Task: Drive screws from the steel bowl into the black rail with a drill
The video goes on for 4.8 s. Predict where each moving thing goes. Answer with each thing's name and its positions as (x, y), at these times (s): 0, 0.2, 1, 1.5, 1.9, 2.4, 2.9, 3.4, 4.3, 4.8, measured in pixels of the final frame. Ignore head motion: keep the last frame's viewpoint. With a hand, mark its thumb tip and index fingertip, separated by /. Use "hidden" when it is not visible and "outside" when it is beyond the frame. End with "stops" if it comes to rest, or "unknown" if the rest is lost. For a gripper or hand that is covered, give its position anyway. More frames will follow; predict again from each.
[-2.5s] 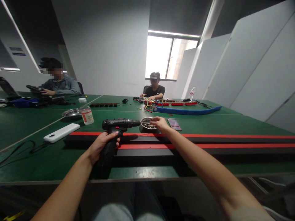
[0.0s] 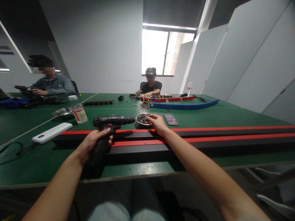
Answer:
black cordless drill: (106, 126) (106, 127) (106, 127) (106, 127) (105, 127) (106, 127) (105, 127) (106, 127) (64, 112) (64, 116)
left hand: (111, 131)/(112, 134) (111, 131)/(112, 134) (112, 132)/(112, 134) (111, 132)/(112, 134) (111, 132)/(112, 134) (112, 132)/(112, 134) (112, 132)/(112, 134) (112, 132)/(112, 134) (67, 122)/(64, 121) (46, 112)/(47, 107)
right hand: (145, 117)/(146, 118) (145, 117)/(146, 118) (145, 117)/(145, 118) (145, 117)/(146, 118) (145, 117)/(145, 118) (145, 117)/(145, 118) (144, 117)/(146, 122) (144, 116)/(147, 123) stops

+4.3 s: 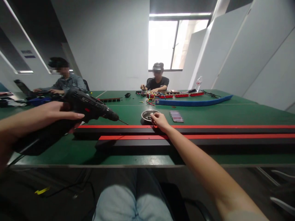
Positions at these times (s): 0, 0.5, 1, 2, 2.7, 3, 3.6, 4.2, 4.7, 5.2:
black cordless drill: (81, 109) (80, 113) (98, 106) hidden hidden hidden (122, 120) stops
long black rail with red stripe: (194, 142) (194, 142) (194, 142) (197, 142) (198, 141) (182, 142) (179, 142) stops
left hand: (83, 117)/(80, 117) (67, 110)/(68, 105) (95, 115)/(88, 105) unknown
right hand: (150, 114)/(152, 119) (149, 115)/(151, 121) (148, 116)/(151, 121) (165, 134)/(166, 136) (201, 132)/(201, 134) (180, 132)/(180, 133) (170, 127)/(171, 129) (150, 118)/(150, 116) (148, 120)/(147, 118) (149, 114)/(150, 115)

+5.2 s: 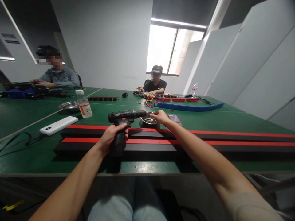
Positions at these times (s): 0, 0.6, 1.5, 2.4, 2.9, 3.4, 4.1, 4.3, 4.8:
black cordless drill: (121, 121) (126, 123) (124, 120) (142, 99) (147, 98) (123, 106) (116, 119) stops
left hand: (128, 125)/(127, 128) (131, 129)/(129, 133) (130, 126)/(127, 132) (138, 107)/(137, 100) (149, 107)/(141, 99) (126, 116)/(122, 113) (122, 123)/(121, 126) (123, 123)/(123, 127) (124, 124)/(123, 128)
right hand: (149, 116)/(150, 117) (162, 116)/(162, 123) (160, 118)/(162, 124) (158, 121)/(159, 126) (157, 122)/(158, 126) (156, 123)/(158, 124) (145, 122)/(145, 120) (145, 123)/(146, 122) (148, 118)/(150, 119)

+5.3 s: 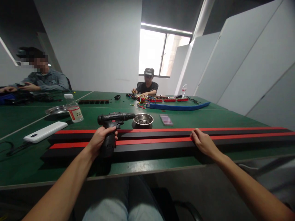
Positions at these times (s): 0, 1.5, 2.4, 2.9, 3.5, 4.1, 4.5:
black cordless drill: (111, 123) (131, 120) (135, 126) (135, 125) (142, 122) (160, 105) (171, 102)
long black rail with red stripe: (168, 145) (150, 147) stops
left hand: (118, 128)/(116, 131) (135, 123)/(134, 126) (140, 129)/(138, 132) (140, 130)/(138, 133) (146, 129)/(141, 130) (160, 113)/(159, 112) (164, 109)/(164, 101)
right hand: (190, 133)/(191, 137) (170, 120)/(171, 123) (167, 120)/(166, 124) (166, 121)/(166, 125) (169, 118)/(169, 122) stops

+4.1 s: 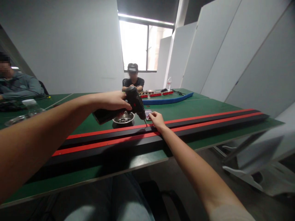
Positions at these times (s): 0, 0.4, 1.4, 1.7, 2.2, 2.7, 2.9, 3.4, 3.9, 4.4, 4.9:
black cordless drill: (131, 101) (144, 96) (115, 116) (104, 124) (79, 129) (77, 129) (78, 129) (79, 129) (83, 131) stops
left hand: (131, 110)/(132, 109) (138, 105)/(137, 96) unknown
right hand: (148, 113)/(148, 117) (148, 114)/(149, 117) (146, 116)/(147, 119) (142, 118)/(142, 119) (126, 117)/(126, 116) (120, 122)/(122, 120) (122, 121)/(123, 120) (122, 117)/(124, 119) (131, 121)/(133, 126) stops

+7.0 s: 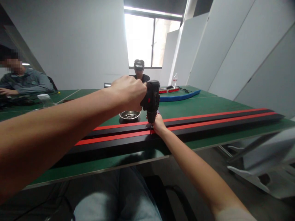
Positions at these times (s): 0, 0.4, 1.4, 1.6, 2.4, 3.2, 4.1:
black cordless drill: (150, 98) (150, 98) (104, 122) (93, 121) (85, 121) (88, 122) (93, 124)
left hand: (148, 102)/(142, 99) (146, 105)/(142, 98) (108, 128)/(103, 132) (97, 128)/(95, 131) (92, 128)/(91, 130) (94, 129)/(93, 131) (97, 131)/(96, 134)
right hand: (147, 114)/(149, 116) (148, 114)/(149, 116) (143, 115)/(144, 115) (138, 114)/(139, 112) (126, 119)/(127, 117) (130, 114)/(131, 115) (134, 113)/(138, 120)

